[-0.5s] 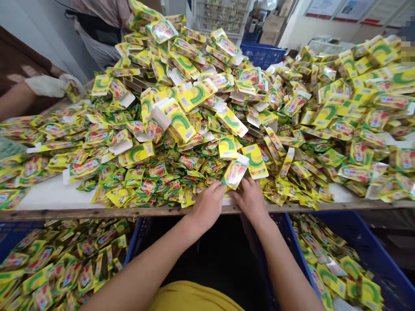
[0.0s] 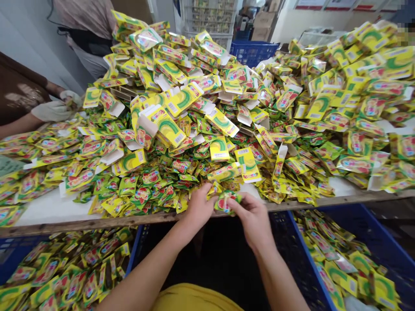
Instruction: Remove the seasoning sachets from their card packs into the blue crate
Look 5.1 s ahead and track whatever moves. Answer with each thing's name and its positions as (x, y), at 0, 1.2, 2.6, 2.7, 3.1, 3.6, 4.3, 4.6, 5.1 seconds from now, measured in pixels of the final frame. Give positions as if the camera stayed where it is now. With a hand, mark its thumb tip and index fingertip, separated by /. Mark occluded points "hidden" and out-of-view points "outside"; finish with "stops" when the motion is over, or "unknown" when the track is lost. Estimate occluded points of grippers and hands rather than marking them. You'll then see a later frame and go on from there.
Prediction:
yellow-green card pack: (226, 203) (218, 210) (205, 269) (199, 271) (194, 269) (195, 266) (195, 274) (198, 272) (102, 268)
bunch of small seasoning sachets: (236, 197) (236, 197) (207, 248) hidden hidden hidden hidden hidden hidden
left hand: (220, 198)/(220, 194) (220, 205)/(219, 209) (214, 272)/(212, 255) (211, 280)/(211, 258) (187, 246)/(203, 245) (193, 245)/(195, 239) (197, 261)/(202, 250) (204, 268)/(209, 250) (108, 249)/(103, 249)
right hand: (232, 200)/(232, 200) (223, 209)/(227, 207) (205, 247)/(207, 252) (199, 263)/(199, 275) (206, 249)/(207, 243) (198, 244)/(196, 245) (204, 253)/(201, 252) (211, 259)/(204, 259) (214, 187)/(206, 187)

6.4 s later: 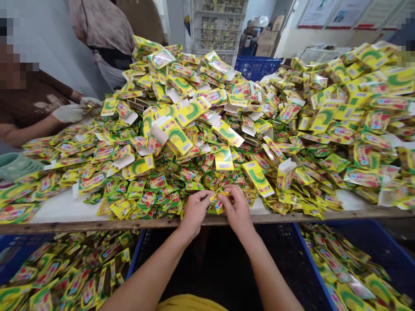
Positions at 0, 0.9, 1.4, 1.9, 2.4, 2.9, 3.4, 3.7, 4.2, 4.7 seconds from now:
yellow-green card pack: (258, 179) hidden hidden (218, 282) (196, 292) (195, 286) (197, 288) (198, 293) (161, 255) hidden
bunch of small seasoning sachets: (217, 201) hidden hidden (219, 244) hidden hidden hidden hidden hidden hidden
bunch of small seasoning sachets: hidden hidden hidden hidden hidden hidden hidden hidden (212, 203) (222, 205)
left hand: (216, 194)/(220, 195) (262, 178)/(279, 180) unknown

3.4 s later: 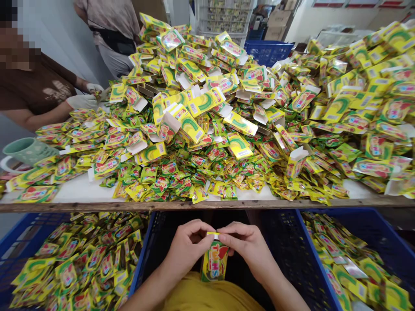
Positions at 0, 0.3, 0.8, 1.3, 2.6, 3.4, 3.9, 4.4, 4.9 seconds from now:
yellow-green card pack: (215, 258) (216, 262) (177, 233) hidden hidden hidden hidden hidden hidden
yellow-green card pack: hidden hidden hidden hidden (226, 180) (226, 218) (219, 252) (218, 257) (216, 252)
bunch of small seasoning sachets: hidden hidden (222, 189) (231, 191) (236, 184) (234, 208) (223, 231) (220, 237) hidden
left hand: (215, 236)/(217, 237) (215, 250)/(220, 244) (172, 225)/(171, 220) unknown
right hand: (220, 237)/(217, 235) (222, 250)/(219, 243) (224, 192)/(226, 191) (230, 188)/(233, 189) (238, 185)/(236, 176) (238, 203)/(229, 204) (225, 227)/(224, 232) (221, 234)/(220, 238) (227, 233)/(222, 229)

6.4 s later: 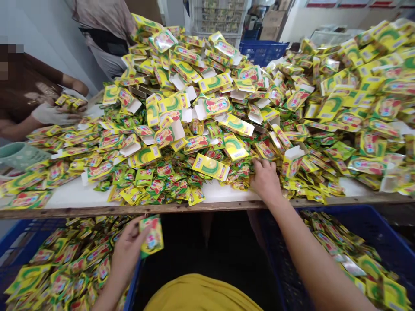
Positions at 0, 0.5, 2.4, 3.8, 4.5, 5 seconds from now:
yellow-green card pack: (211, 167) (211, 167) (211, 167) (218, 224) (216, 250) (204, 266)
bunch of small seasoning sachets: hidden hidden (250, 184) (250, 200) (227, 227) (211, 245)
right hand: (258, 174)/(253, 160) (260, 171)/(262, 173) (249, 178)/(255, 181) (243, 202)/(242, 193) (223, 230)/(219, 229) (209, 242)/(203, 240)

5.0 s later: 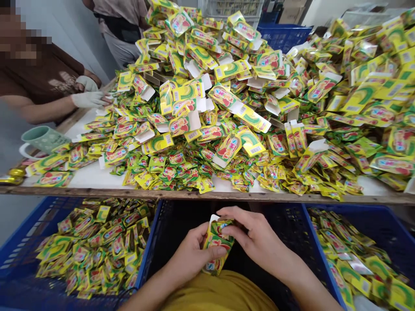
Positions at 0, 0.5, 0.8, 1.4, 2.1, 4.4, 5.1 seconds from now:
yellow-green card pack: (217, 248) (215, 259) (212, 265) (212, 264) (210, 264) hidden hidden
yellow-green card pack: (228, 149) (228, 149) (228, 149) (228, 149) (228, 149) (228, 149) (223, 164)
bunch of small seasoning sachets: (224, 230) (217, 232) (208, 235) (212, 240) hidden hidden hidden
left hand: (228, 249)/(226, 236) (228, 249)/(225, 239) (224, 247)/(222, 244) (232, 258)/(224, 241) (210, 243)/(221, 235) (171, 175)/(167, 164) (231, 165)/(221, 148)
right hand: (222, 227)/(216, 225) (222, 229)/(221, 229) (218, 235)/(217, 236) (219, 234)/(216, 237) (216, 249)/(219, 242) (271, 180)/(267, 167) (268, 183)/(266, 181)

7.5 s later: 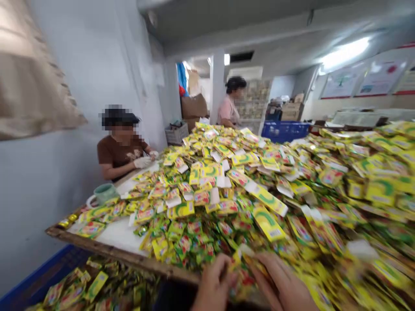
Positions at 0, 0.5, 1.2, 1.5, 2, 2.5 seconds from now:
yellow-green card pack: (241, 272) outside outside outside outside outside
bunch of small seasoning sachets: (258, 270) (254, 310) hidden hidden hidden hidden
left hand: (240, 273)/(238, 276) outside outside outside outside outside
right hand: (256, 272)/(250, 257) outside outside outside outside outside

